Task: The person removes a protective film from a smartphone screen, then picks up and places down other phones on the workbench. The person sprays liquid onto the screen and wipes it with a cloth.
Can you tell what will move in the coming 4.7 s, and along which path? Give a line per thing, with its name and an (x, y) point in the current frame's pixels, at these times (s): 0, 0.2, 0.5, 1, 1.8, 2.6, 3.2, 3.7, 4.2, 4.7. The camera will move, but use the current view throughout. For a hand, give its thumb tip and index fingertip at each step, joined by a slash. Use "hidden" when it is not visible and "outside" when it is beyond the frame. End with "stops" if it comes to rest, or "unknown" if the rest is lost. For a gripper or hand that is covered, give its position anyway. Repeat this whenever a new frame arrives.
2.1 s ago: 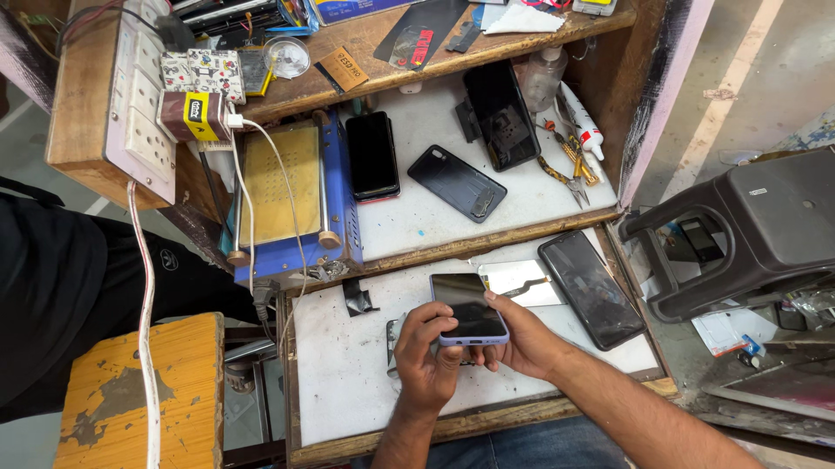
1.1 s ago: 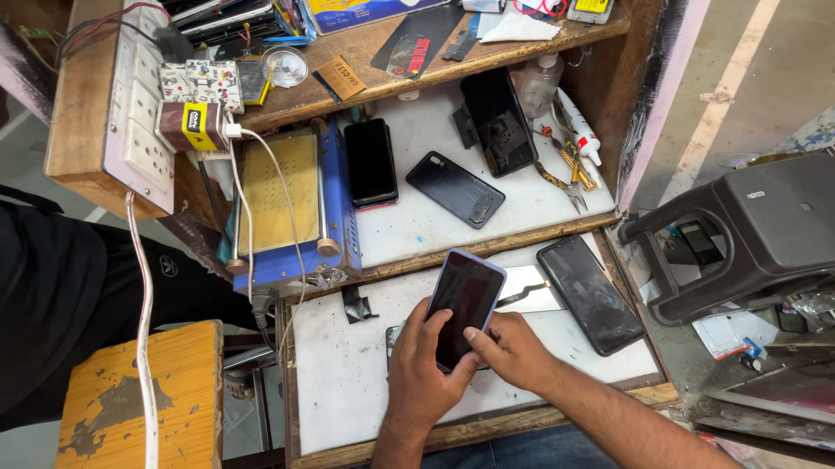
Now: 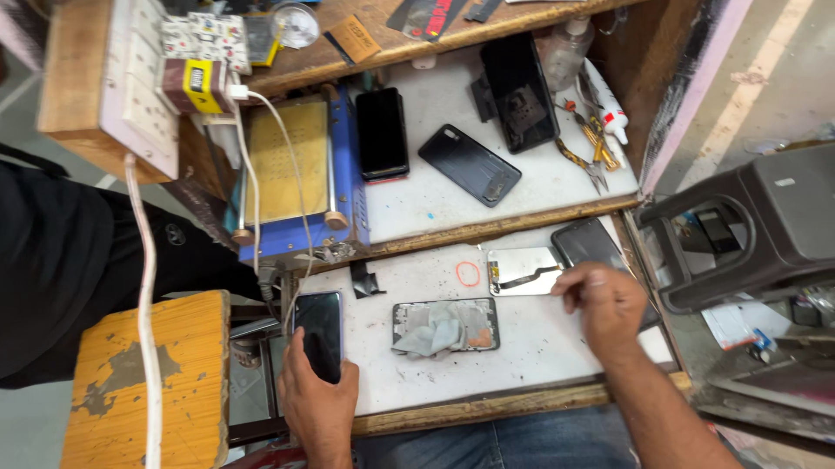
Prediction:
phone body with exposed metal frame: (446, 326) (446, 326) (446, 326) (460, 327) (451, 324) (458, 322) (445, 317) (464, 347) (441, 364) (441, 364)
light grey cleaning cloth: (432, 332) (432, 332) (432, 332) (456, 319) hidden hidden hidden hidden (425, 270) (414, 279)
left hand: (345, 364)/(296, 333) (347, 359)/(303, 329) (419, 360)/(398, 322) (448, 318)/(451, 304) (426, 302)/(430, 293) (451, 294)/(453, 290) (431, 283)/(437, 274) (410, 281)/(422, 264) (419, 289)/(420, 279) (408, 285)/(408, 277)
right hand: (591, 270)/(560, 282) (668, 267)/(638, 273) (653, 296)/(652, 284) (482, 359)/(479, 295) (482, 356)/(486, 297) (483, 349)/(491, 291) (484, 343)/(492, 286) (508, 364)/(498, 308) (573, 189)/(571, 156) outside/(576, 13)

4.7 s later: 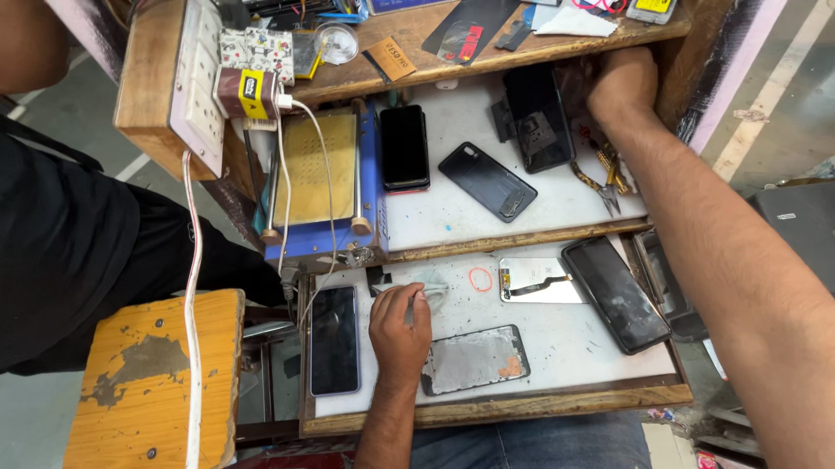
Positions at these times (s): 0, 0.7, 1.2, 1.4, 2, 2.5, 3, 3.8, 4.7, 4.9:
clear spray bottle: (582, 86) (544, 326) (447, 397) (434, 398) (411, 398) (424, 394) (447, 378) (417, 374) (465, 413) (439, 329)
left hand: (419, 295)/(419, 287) (542, 372)/(516, 318) (423, 391)/(443, 328) (412, 403)/(421, 327) (382, 391)/(388, 330) (444, 398)/(413, 346) (466, 388)/(441, 338) (438, 375)/(409, 331) (487, 420)/(463, 370) (470, 341)/(421, 298)
right hand: (600, 35)/(593, 46) (584, 321)/(575, 309) (506, 398)/(491, 329) (498, 383)/(497, 327) (512, 377)/(507, 325) (508, 396)/(502, 336) (542, 356)/(552, 305) (523, 376)/(526, 320) (557, 340)/(550, 298) (537, 353)/(530, 308)

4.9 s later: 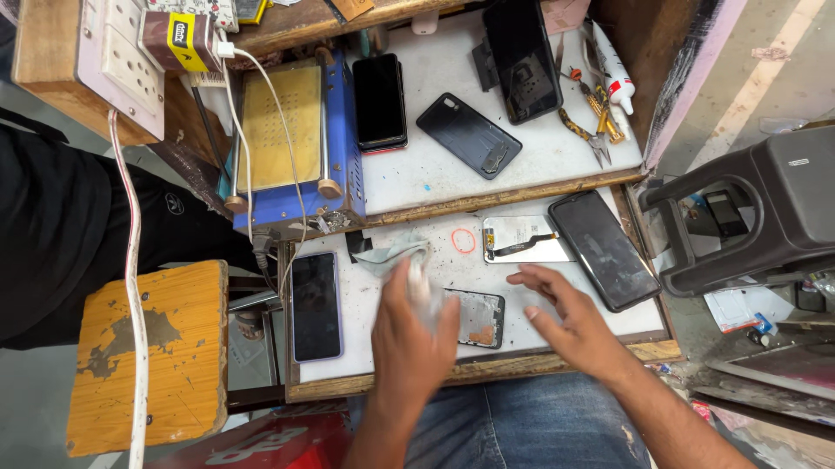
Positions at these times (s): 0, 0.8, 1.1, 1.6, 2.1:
phone body with exposed metal frame: (467, 318) (450, 322) (473, 323) (472, 320) (450, 321)
light grey cleaning cloth: (393, 255) (409, 244) (469, 287) (466, 284) hidden
clear spray bottle: (424, 293) (417, 161) stops
left hand: (456, 303)/(402, 262) (414, 263)/(409, 259) (471, 311)/(470, 297) (471, 295)/(464, 289) (487, 294)/(488, 285)
right hand: (526, 314)/(520, 268) (501, 354)/(493, 286) (498, 352)/(496, 284) (499, 353)/(499, 289) (500, 348)/(504, 290)

